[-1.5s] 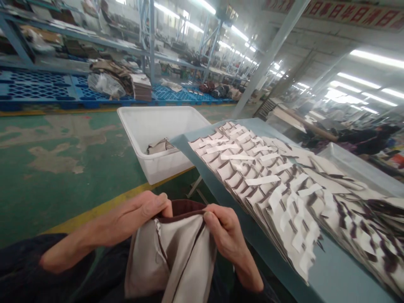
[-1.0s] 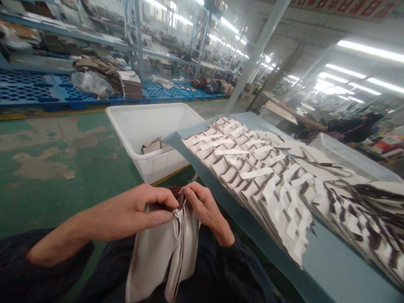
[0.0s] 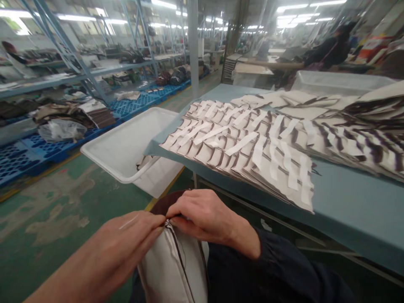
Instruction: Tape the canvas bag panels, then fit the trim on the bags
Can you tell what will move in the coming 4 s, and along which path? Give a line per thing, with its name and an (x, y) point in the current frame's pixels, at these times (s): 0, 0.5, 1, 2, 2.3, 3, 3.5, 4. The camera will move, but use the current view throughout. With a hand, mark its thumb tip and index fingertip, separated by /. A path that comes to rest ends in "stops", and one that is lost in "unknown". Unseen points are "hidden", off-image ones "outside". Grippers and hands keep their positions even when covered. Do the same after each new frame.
cream canvas bag with brown trim: (174, 257) (168, 269) (162, 265) (161, 268) (162, 269) (160, 275) (153, 279) (145, 283)
left hand: (153, 233)/(168, 229) (145, 233)/(154, 247) (149, 226)/(148, 248) (149, 232)/(150, 254) (151, 229)/(151, 253) (152, 232)/(143, 260) (150, 239)/(151, 258) (133, 245)/(140, 254)
right hand: (168, 221)/(168, 226) (163, 225)/(166, 230) (153, 226)/(159, 225) (139, 251)/(163, 234) (137, 251)/(165, 234) (153, 239)/(165, 239) (129, 247)/(156, 243) (130, 252)/(133, 250)

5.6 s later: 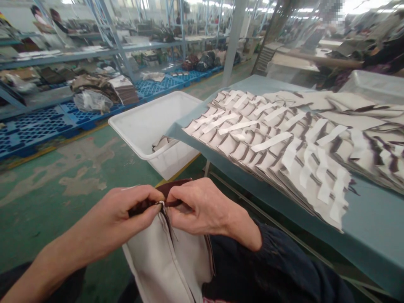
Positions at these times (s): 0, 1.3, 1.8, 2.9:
cream canvas bag with brown trim: (168, 251) (176, 252) (170, 254) (171, 254)
right hand: (171, 209)/(174, 213) (181, 223)/(176, 225) (177, 226)/(174, 228) (174, 224)/(176, 234)

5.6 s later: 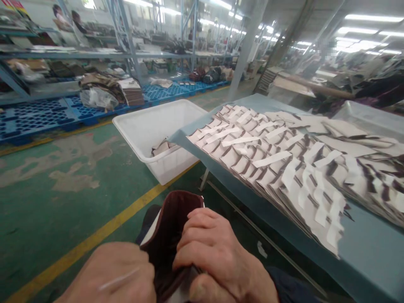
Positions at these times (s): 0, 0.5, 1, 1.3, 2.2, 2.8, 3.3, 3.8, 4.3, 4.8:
cream canvas bag with brown trim: (169, 248) (177, 250) (179, 242) (182, 235) (194, 245) (187, 247) (172, 231) (169, 232) (196, 284) (206, 283)
left hand: (155, 291)/outside (144, 187)/(152, 220) (147, 186)/(156, 217) (173, 208)/(176, 215) (191, 213)/(191, 223) (186, 218)/(182, 232) (171, 210)/(164, 229) (162, 227)/(166, 227) (182, 263)/(175, 283) (197, 253)/(186, 280)
right hand: (187, 287)/(176, 272) (211, 203)/(213, 221) (203, 195)/(208, 209) (192, 181)/(194, 190) (186, 216)/(201, 216) (187, 216)/(194, 223) (169, 228)/(175, 237) (177, 234)/(183, 248) (186, 272)/(183, 273) (201, 247)/(207, 261)

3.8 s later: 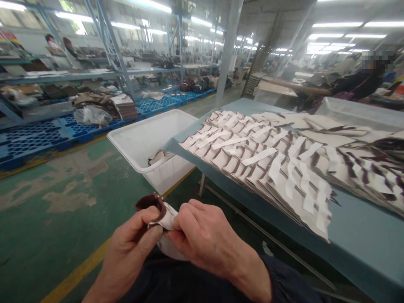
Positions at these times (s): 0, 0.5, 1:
cream canvas bag with brown trim: (163, 229) (188, 270) (198, 270)
left hand: (157, 225)/(161, 226) (175, 255)/(171, 274) (190, 245)/(181, 270)
right hand: (169, 228)/(176, 240) (177, 257)/(175, 260) (193, 240)/(199, 252)

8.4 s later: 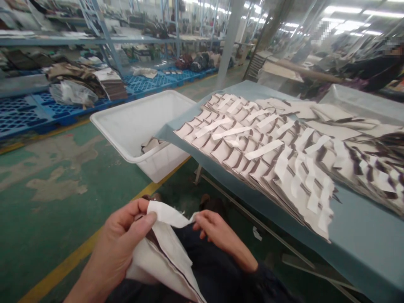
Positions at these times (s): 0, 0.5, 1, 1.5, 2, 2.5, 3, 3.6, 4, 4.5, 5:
cream canvas bag with brown trim: (158, 254) (159, 256) (163, 256) (167, 255) (164, 245) (162, 237) (157, 239) (155, 239) (156, 240) (160, 243) (164, 241)
white fabric strip: (172, 215) (165, 217) (174, 215) (184, 215) (189, 232) (181, 228) (178, 226) (178, 226) (179, 226) (174, 224) (173, 236)
left hand: (166, 215)/(153, 222) (179, 224)/(168, 234) (146, 206)/(167, 218) (177, 228)/(174, 217) (164, 228)/(168, 239) (172, 221)/(180, 229) (167, 223)/(176, 229) (162, 223)/(173, 226) (168, 223)/(172, 228) (162, 227)/(163, 236) (166, 228)/(168, 240)
right hand: (196, 210)/(202, 216) (172, 227)/(163, 224) (172, 226)/(168, 218) (187, 207)/(178, 220) (189, 218)/(190, 234) (177, 219)/(180, 229) (173, 222)/(176, 231) (171, 218)/(178, 231) (171, 218)/(177, 228) (160, 225)/(172, 234) (157, 230)/(177, 226)

